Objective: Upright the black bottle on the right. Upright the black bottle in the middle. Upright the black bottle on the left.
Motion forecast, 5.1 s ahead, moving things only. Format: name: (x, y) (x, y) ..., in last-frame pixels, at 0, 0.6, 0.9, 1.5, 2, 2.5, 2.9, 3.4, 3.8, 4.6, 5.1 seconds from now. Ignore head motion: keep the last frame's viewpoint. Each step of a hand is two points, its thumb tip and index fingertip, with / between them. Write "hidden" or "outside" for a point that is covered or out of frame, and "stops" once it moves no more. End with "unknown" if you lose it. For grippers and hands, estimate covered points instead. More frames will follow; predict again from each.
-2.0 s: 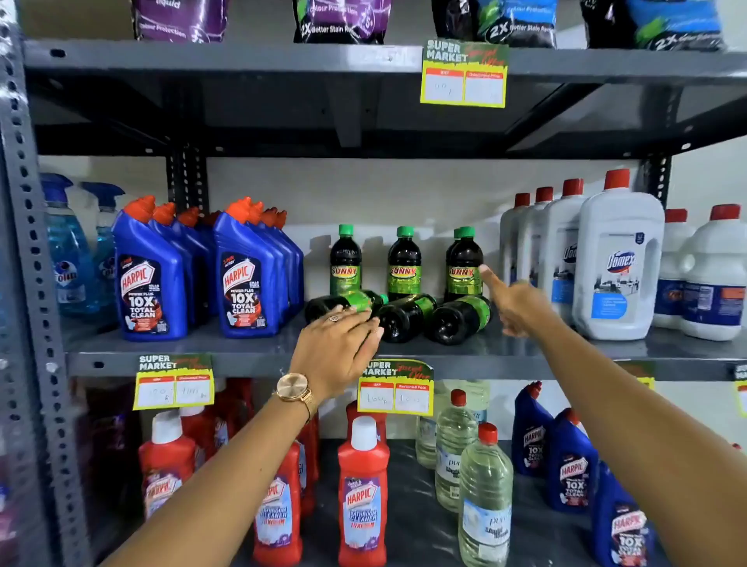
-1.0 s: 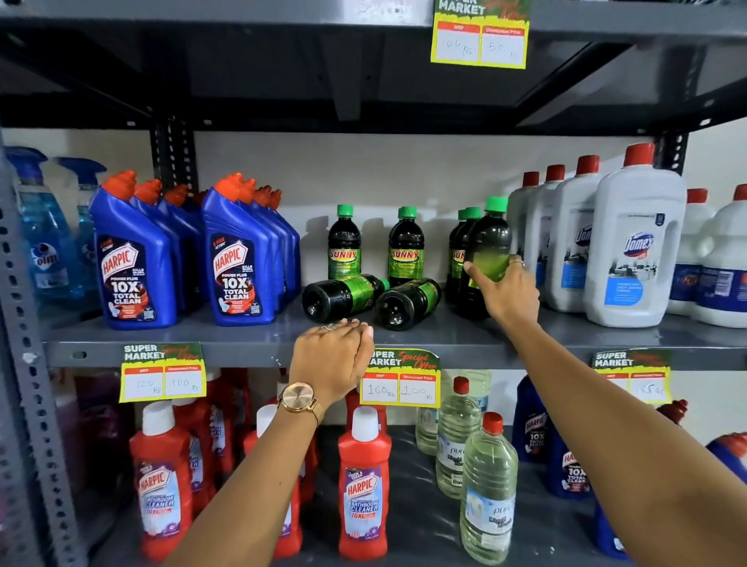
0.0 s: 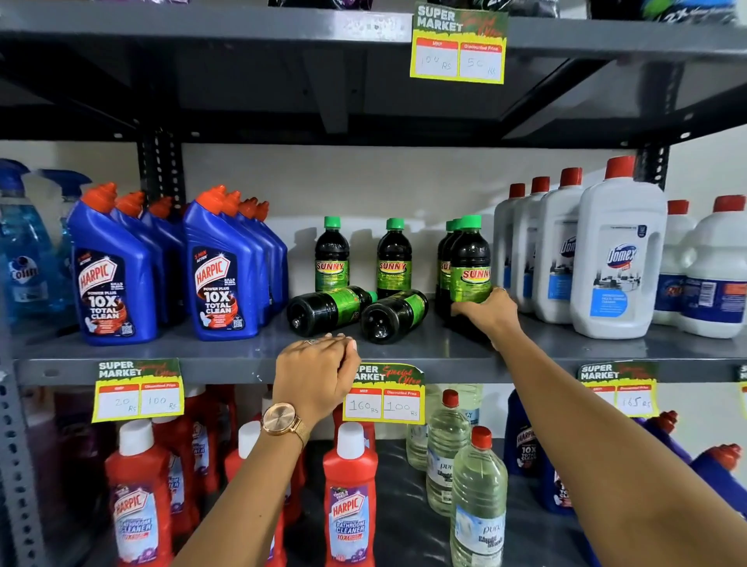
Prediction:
black Sunny bottle with green cap: (393, 316) (393, 316) (394, 318) (410, 268) (408, 273) stops
black Sunny bottle with green cap: (328, 310) (328, 310) (328, 310) (328, 310) (328, 310) (328, 310) (328, 310) (328, 310) (328, 310) (325, 312) (327, 273)
left hand: (348, 341)/(343, 358) (347, 339)/(342, 361) (348, 340)/(340, 363) (346, 341)/(342, 365) (345, 340)/(341, 365) (347, 342)/(342, 363) (346, 342)/(347, 357) (346, 343)/(343, 362) (334, 345)/(332, 348) (300, 340)/(291, 355) (298, 340)/(290, 357)
right hand: (448, 308)/(475, 300) (454, 258)/(472, 279) (381, 268)/(416, 299) (386, 281)/(421, 292) (394, 319)/(413, 312) (378, 312)/(426, 295) (378, 314)/(424, 291) (380, 318)/(422, 294) (386, 295)/(434, 274) (320, 280)/(345, 312) (305, 288)/(348, 283)

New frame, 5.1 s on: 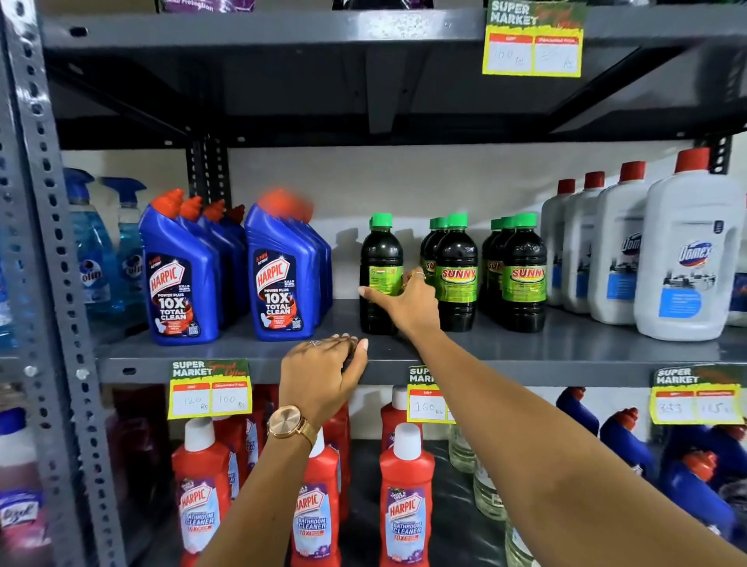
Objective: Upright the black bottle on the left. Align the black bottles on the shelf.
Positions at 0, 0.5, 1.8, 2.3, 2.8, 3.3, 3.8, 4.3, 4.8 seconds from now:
left hand: (361, 341)/(350, 358) (361, 341)/(353, 353) (359, 339)/(350, 363) (371, 324)/(351, 327) (401, 329)/(366, 304) (395, 327)/(366, 306) (395, 325)/(372, 311) (395, 327)/(371, 312) (441, 323)/(443, 324)
right hand: (360, 289)/(400, 283) (368, 307)/(388, 289) (356, 314)/(391, 291) (396, 324)/(430, 321) (429, 319)/(458, 307) (428, 319)/(459, 309) (430, 323)/(465, 307) (430, 324)/(464, 310) (516, 317)/(541, 317)

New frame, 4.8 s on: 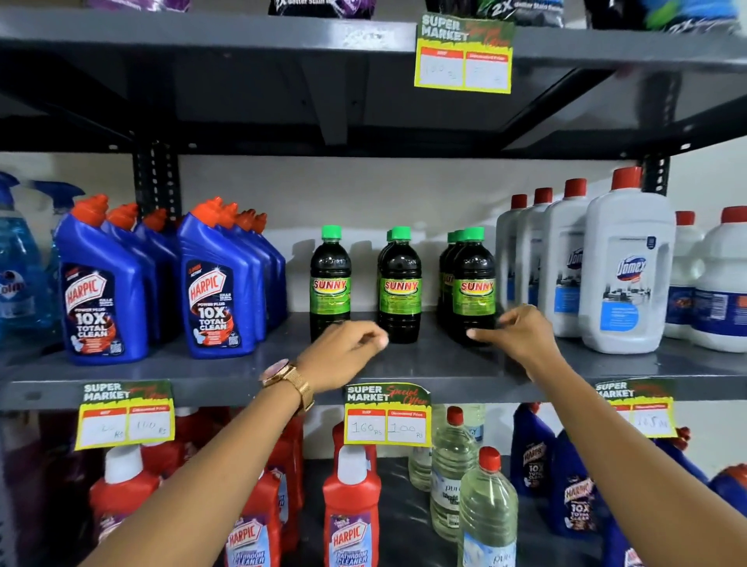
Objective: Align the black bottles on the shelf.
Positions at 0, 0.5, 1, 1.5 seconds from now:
left hand: (384, 339)/(388, 339) (414, 352)/(420, 345) stops
right hand: (464, 331)/(490, 331) (448, 339)/(478, 318) (457, 337)/(495, 312) (454, 330)/(503, 307)

